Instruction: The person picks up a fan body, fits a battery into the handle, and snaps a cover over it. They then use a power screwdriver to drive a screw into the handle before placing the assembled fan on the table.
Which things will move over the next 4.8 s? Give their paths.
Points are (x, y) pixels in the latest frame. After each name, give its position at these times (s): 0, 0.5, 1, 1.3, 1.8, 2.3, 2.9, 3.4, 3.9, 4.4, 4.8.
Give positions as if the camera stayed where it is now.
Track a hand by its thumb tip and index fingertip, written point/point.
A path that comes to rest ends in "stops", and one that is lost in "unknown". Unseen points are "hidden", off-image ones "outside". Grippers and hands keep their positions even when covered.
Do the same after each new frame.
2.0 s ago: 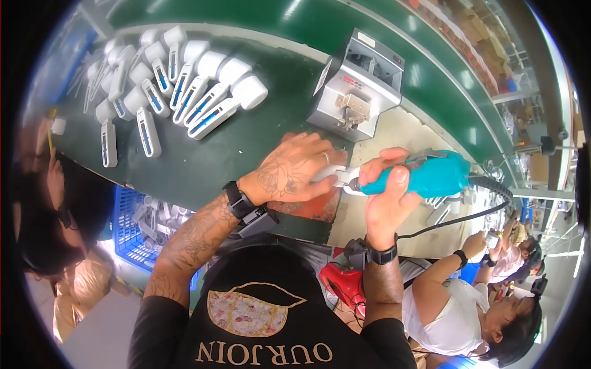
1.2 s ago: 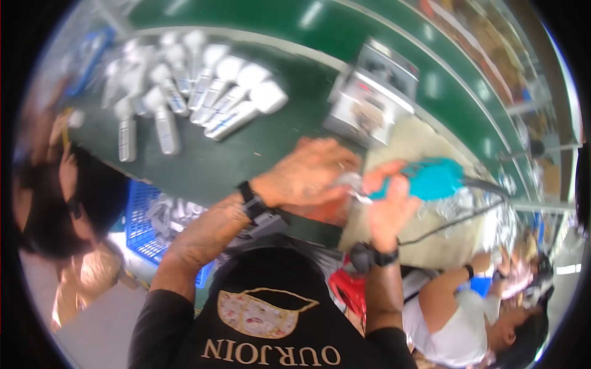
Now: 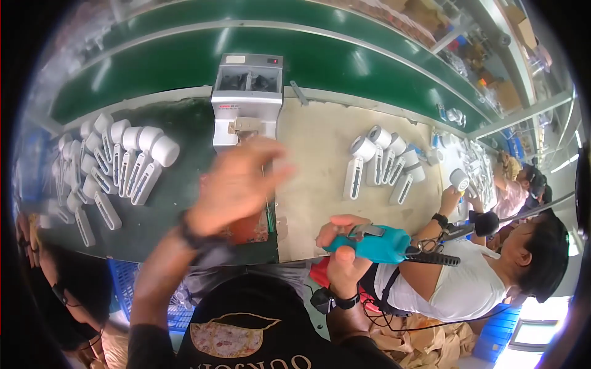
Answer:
teal power screwdriver: (369, 244) (379, 235) (344, 200) (298, 108) (273, 110) (291, 145) (288, 126) (263, 99) (301, 167) (297, 165) (358, 219)
white handheld fan: (356, 168) (347, 163) (260, 198) (253, 192) (245, 193) (243, 195) (239, 194) (229, 196) (229, 196) (221, 195) (196, 253)
left hand: (276, 169)/(270, 154) (340, 178)/(334, 163) (253, 208)/(253, 192) (255, 204)/(253, 177) (254, 207)/(252, 179) (254, 208)/(251, 181) (255, 206)/(252, 179) (246, 201)/(251, 179) (249, 201)/(250, 179) (246, 200)/(247, 179) (232, 234)/(228, 218)
right hand: (342, 257)/(335, 217) (348, 236)/(350, 210) (326, 206)/(305, 168) (270, 101)/(262, 96) (249, 111)/(246, 114) (260, 146)/(262, 143) (259, 121)/(257, 126) (240, 101)/(238, 107) (269, 166)/(270, 157) (267, 168)/(266, 170) (380, 215)/(339, 192)

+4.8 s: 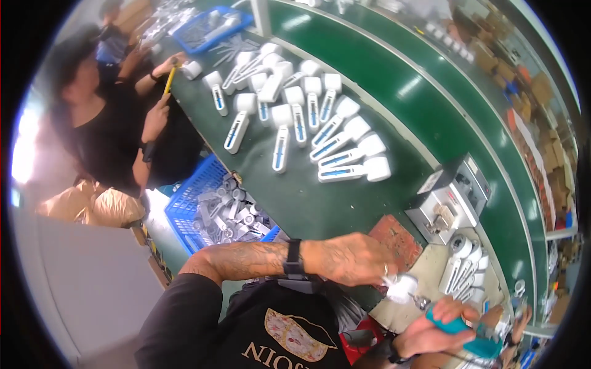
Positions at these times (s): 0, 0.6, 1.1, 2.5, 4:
teal power screwdriver: (462, 330) (450, 328) (441, 342) (466, 291) (495, 237)
white handheld fan: (392, 284) (251, 66) (256, 78) stops
white handheld fan: (454, 260) (454, 260) (463, 260) (410, 274) (417, 269)
left hand: (378, 274)/(388, 263) (262, 77)/(259, 65) (448, 284)/(457, 266) (395, 277)/(409, 265) (403, 275)/(413, 258)
right hand: (473, 336)/(466, 309) (447, 331)/(441, 304) (434, 343)/(431, 317) (465, 289)/(457, 260) (491, 222)/(482, 208)

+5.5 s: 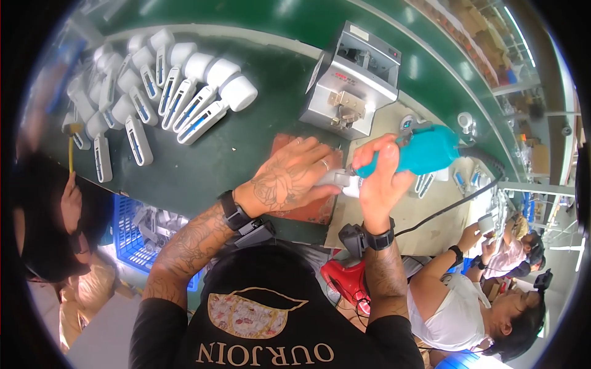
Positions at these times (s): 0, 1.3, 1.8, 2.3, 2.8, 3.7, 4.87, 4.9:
teal power screwdriver: (409, 155) (409, 174) (383, 168) (433, 248) (423, 239) (421, 266) (421, 198) (421, 198)
white handheld fan: (338, 180) (335, 173) (328, 172) (296, 198) (75, 133) stops
white handheld fan: (409, 127) (409, 127) (409, 127) (409, 127) (407, 135) (405, 144) (337, 192) (338, 192)
left hand: (332, 191)/(333, 162) (327, 179)/(334, 159) (320, 181)/(329, 161) (272, 202)/(274, 184) (88, 144)/(83, 142) (407, 155)/(392, 141) (332, 200)/(335, 180) (332, 200)/(334, 179)
right hand: (388, 143)/(374, 142) (391, 166)/(375, 155) (353, 164)/(350, 163) (427, 253)/(402, 215) (418, 240)/(397, 211) (403, 272)/(397, 239) (411, 203)/(388, 161) (411, 202)/(388, 161)

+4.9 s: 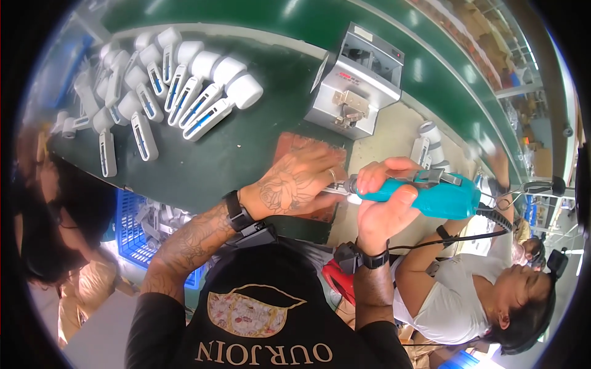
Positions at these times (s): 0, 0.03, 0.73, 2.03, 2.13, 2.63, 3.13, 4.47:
teal power screwdriver: (422, 194) (422, 194) (421, 198) (421, 161) (419, 163) (407, 156) (414, 96) (408, 183)
white handheld fan: (340, 189) (340, 189) (340, 188) (339, 180) stops
left hand: (335, 198)/(338, 177) (335, 197)/(337, 177) (336, 198)/(334, 180) (332, 190)/(337, 164) (332, 191)/(337, 165) (334, 189)/(336, 164) (329, 187)/(341, 165) (326, 186)/(342, 158)
right hand: (413, 197)/(390, 158) (413, 197)/(390, 158) (407, 200)/(386, 158) (401, 145)/(385, 134) (398, 148)/(382, 137) (385, 145)/(370, 147) (390, 78)/(381, 84) (375, 175)/(370, 169)

